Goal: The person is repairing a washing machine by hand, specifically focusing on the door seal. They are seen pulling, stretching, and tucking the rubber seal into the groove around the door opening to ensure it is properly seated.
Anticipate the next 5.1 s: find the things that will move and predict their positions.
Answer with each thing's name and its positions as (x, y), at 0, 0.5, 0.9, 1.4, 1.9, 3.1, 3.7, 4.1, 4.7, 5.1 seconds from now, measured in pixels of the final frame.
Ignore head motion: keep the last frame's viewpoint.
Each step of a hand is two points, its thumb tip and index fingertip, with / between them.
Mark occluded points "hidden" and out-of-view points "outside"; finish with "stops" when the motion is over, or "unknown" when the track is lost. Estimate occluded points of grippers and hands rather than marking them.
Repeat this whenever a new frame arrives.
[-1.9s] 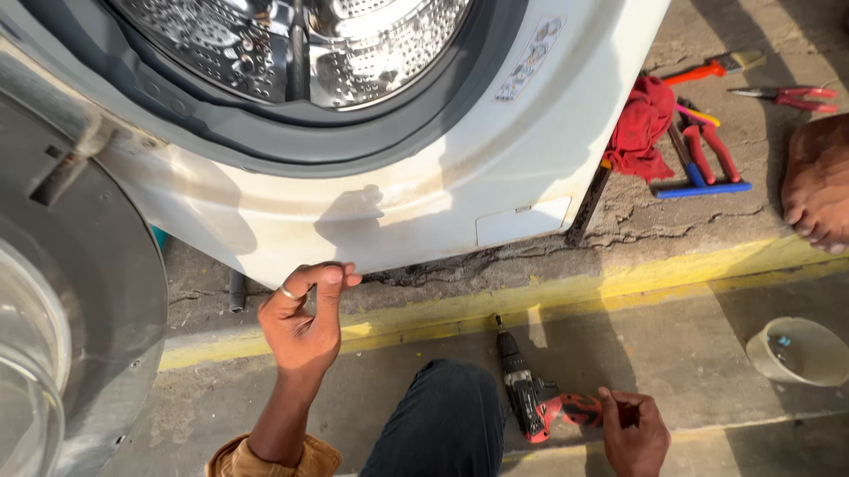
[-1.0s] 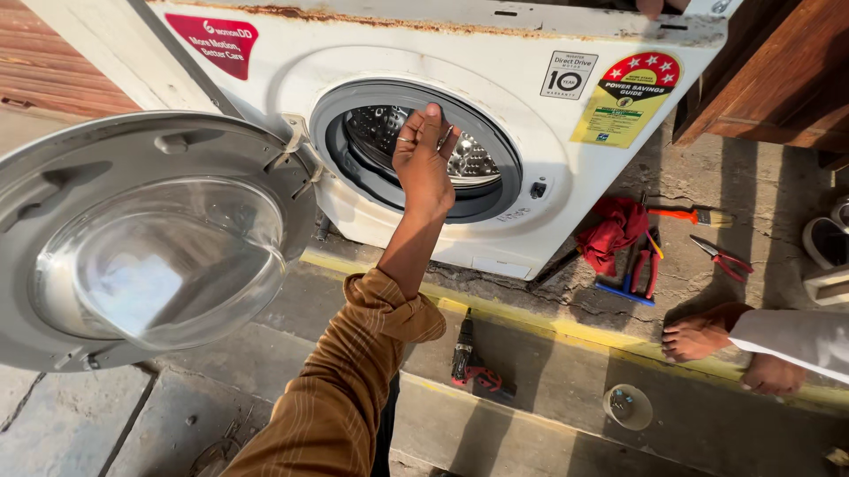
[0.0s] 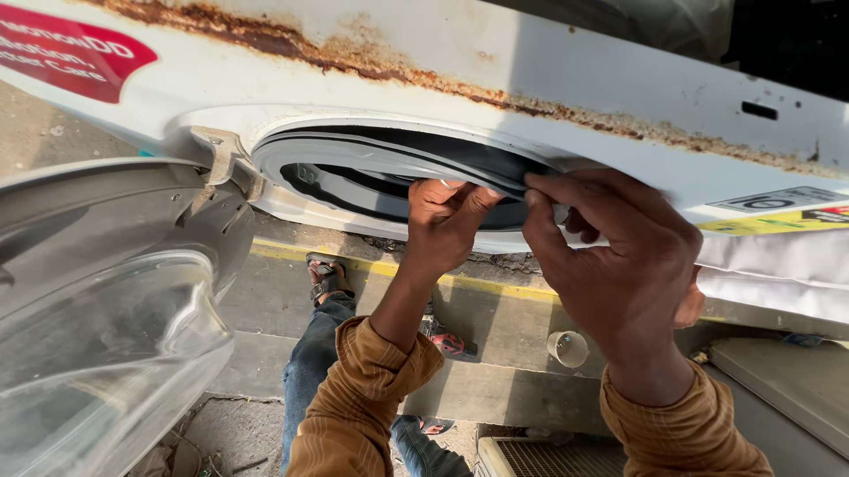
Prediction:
grey rubber door seal: (405, 166) (414, 161) (410, 161) (406, 176) (394, 183) (392, 179) (393, 181) (392, 180) (370, 181) (387, 169)
left hand: (498, 186)/(496, 193) (533, 179)/(533, 170) (527, 159)/(518, 174) (538, 180)/(534, 170) (532, 180)/(532, 174) (541, 174)/(543, 167) (543, 173)/(542, 165) (543, 171)/(545, 173) (536, 168)/(531, 170) (516, 179)/(507, 180)
right hand: (537, 196)/(543, 177) (562, 163)/(575, 147) (548, 166)/(563, 153) (565, 172)/(588, 165) (569, 187)/(582, 182) (570, 186)/(582, 184) (568, 190)/(581, 186) (578, 191)/(591, 191) (573, 192)/(587, 188) (493, 167)/(497, 151)

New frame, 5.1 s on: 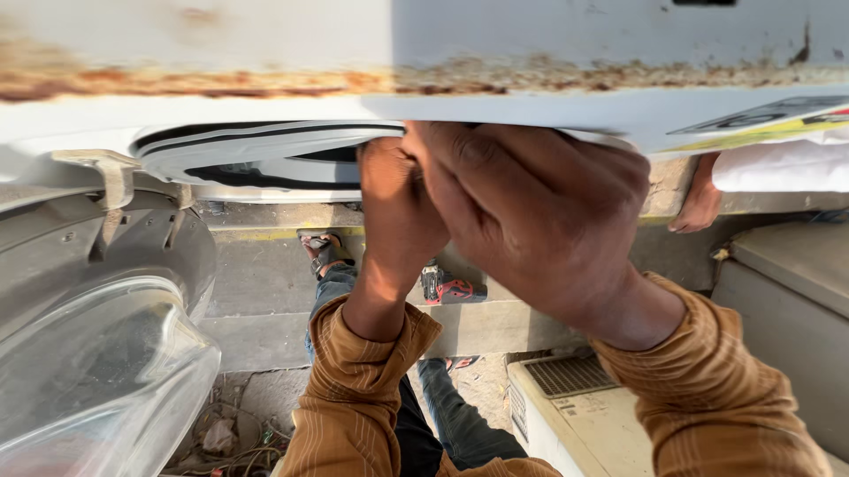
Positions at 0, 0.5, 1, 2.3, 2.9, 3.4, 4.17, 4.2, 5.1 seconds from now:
grey rubber door seal: (318, 148) (342, 144) (329, 154) (274, 160) (280, 157) (297, 155) (272, 158) (268, 160) (285, 152)
left hand: (466, 140)/(457, 143) (478, 165)/(469, 165) (456, 143)/(466, 134) (413, 140)/(438, 150) (425, 123)/(397, 160) (435, 120)/(438, 122) (362, 114)/(407, 105) (361, 118)/(402, 104) (391, 120)/(426, 121)
right hand: (423, 138)/(420, 118) (461, 119)/(472, 113) (472, 118)/(499, 121) (349, 135)/(336, 124) (307, 133)/(282, 121) (344, 136)/(325, 121) (351, 99)/(354, 103) (353, 101)/(356, 104) (422, 97)/(423, 90)

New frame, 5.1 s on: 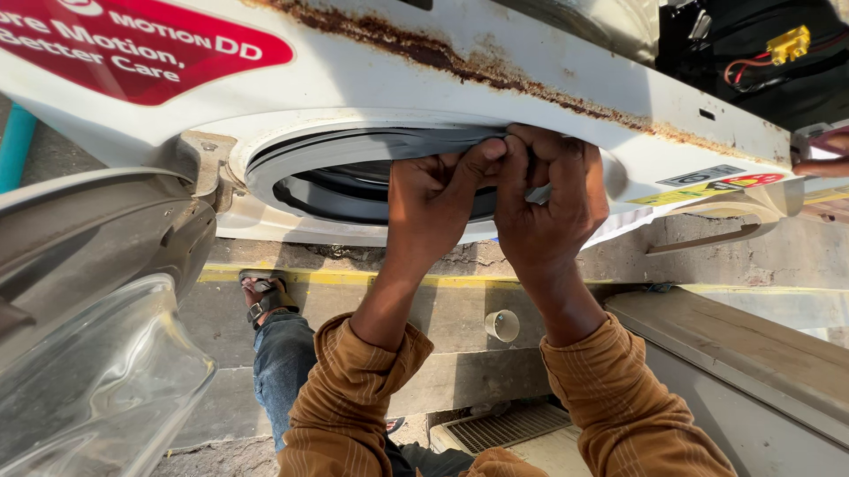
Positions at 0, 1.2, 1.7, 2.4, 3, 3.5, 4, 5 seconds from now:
grey rubber door seal: (391, 159) (413, 165) (357, 162) (349, 155) (344, 161) (346, 180) (362, 171) (401, 169)
left hand: (494, 146)/(505, 152) (440, 151)/(444, 149) (420, 132)/(424, 141) (421, 129)/(426, 135) (407, 124)/(412, 151) (402, 128)/(408, 149) (374, 121)/(392, 170) (343, 114)/(336, 186)
right hand: (513, 135)/(523, 130) (519, 177)/(530, 169) (405, 135)/(414, 136) (419, 117)/(429, 113) (388, 136)/(375, 112) (335, 121)/(345, 129) (359, 117)/(364, 111) (394, 129)/(387, 137)

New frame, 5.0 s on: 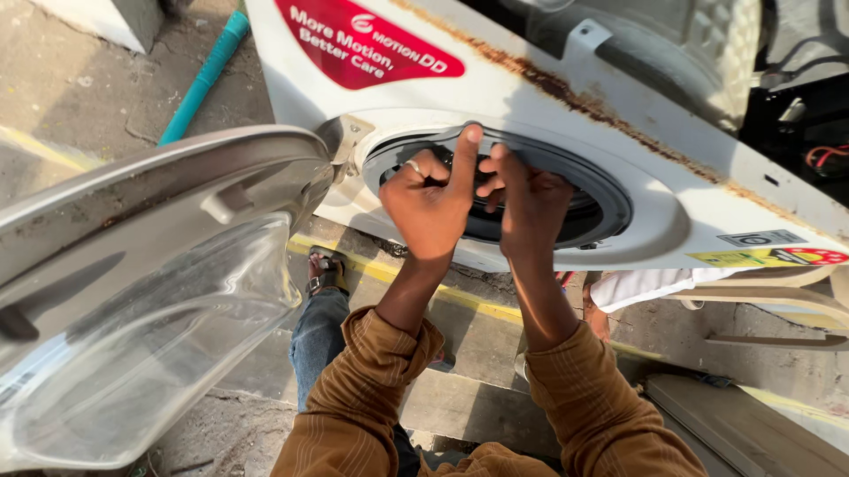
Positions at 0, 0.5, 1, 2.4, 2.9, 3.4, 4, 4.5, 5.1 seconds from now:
grey rubber door seal: (497, 186) (517, 200) (538, 199) (512, 165) (513, 166) (519, 162) (514, 146) (513, 148) (505, 149)
left hand: (471, 133)/(446, 185) (523, 133)/(509, 120) (525, 115)/(519, 112) (461, 110)/(447, 111) (440, 129)/(438, 111) (426, 122)/(423, 115) (414, 116)/(412, 107) (406, 120)/(405, 111) (418, 139)/(411, 123)
right hand: (501, 154)/(490, 159) (542, 145)/(514, 159) (550, 126)/(530, 139) (458, 126)/(465, 128) (452, 128)/(466, 126) (441, 123)/(474, 127) (417, 124)/(436, 124) (411, 121)/(431, 123) (410, 129)/(421, 123)

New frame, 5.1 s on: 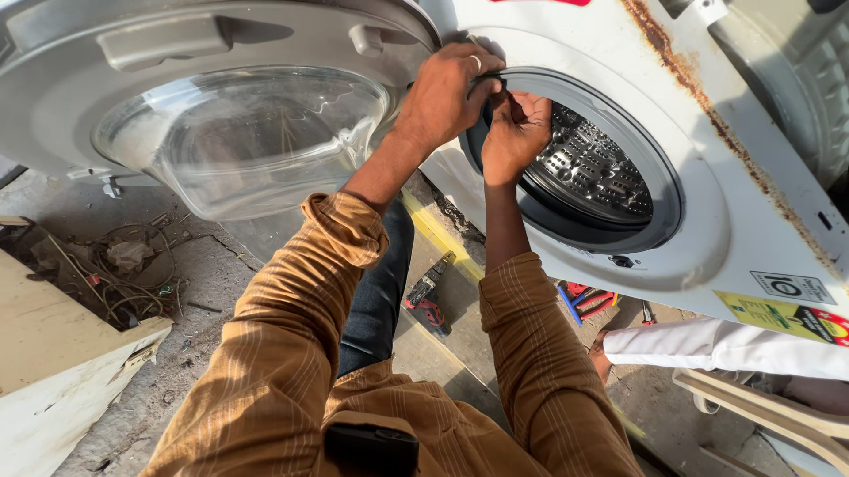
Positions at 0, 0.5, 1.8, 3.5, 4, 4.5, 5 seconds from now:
grey rubber door seal: (570, 159) (544, 161) (580, 161) (550, 168) (566, 139) (584, 107) (607, 107)
left hand: (502, 74)/(505, 54) (726, 364)/(742, 339) (498, 52)/(507, 29) unknown
right hand: (500, 90)/(512, 89) (493, 79)/(513, 85) (501, 79)/(510, 73) (425, 126)/(464, 104) unknown

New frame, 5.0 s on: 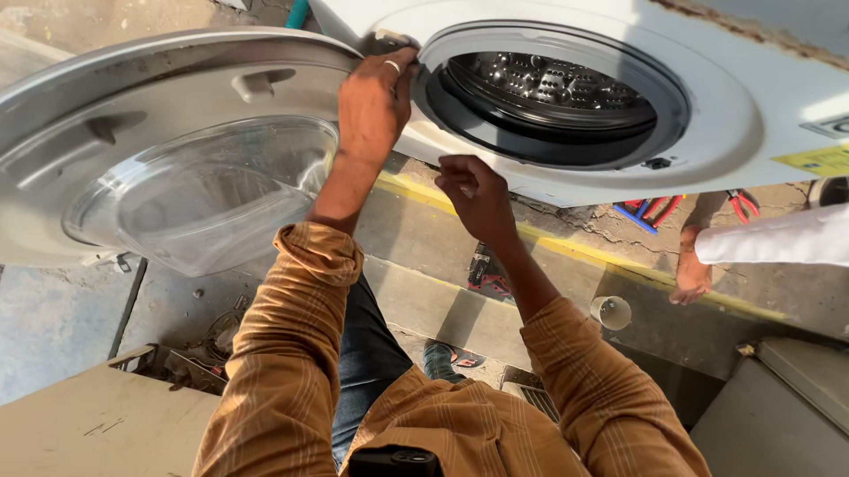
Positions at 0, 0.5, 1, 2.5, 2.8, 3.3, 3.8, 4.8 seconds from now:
grey rubber door seal: (550, 95) (548, 90) (544, 86) (541, 96) (535, 106) (535, 141) (496, 128) (478, 147)
small metal screw: (432, 167) hidden hidden hidden (527, 251) (578, 283) hidden hidden
left hand: (405, 68)/(406, 52) (384, 66)/(395, 44) (385, 69)/(391, 46) (406, 77)/(404, 43) (406, 86)/(410, 60) (471, 235)/(470, 231) (605, 197)/(590, 163) (578, 177)/(585, 170)
right hand: (440, 180)/(446, 162) (407, 85)/(424, 72) (415, 80)/(417, 71) (455, 154)/(462, 143) (513, 252)/(513, 245) (565, 277)/(564, 272) (606, 215)/(608, 208) (589, 192)/(596, 190)

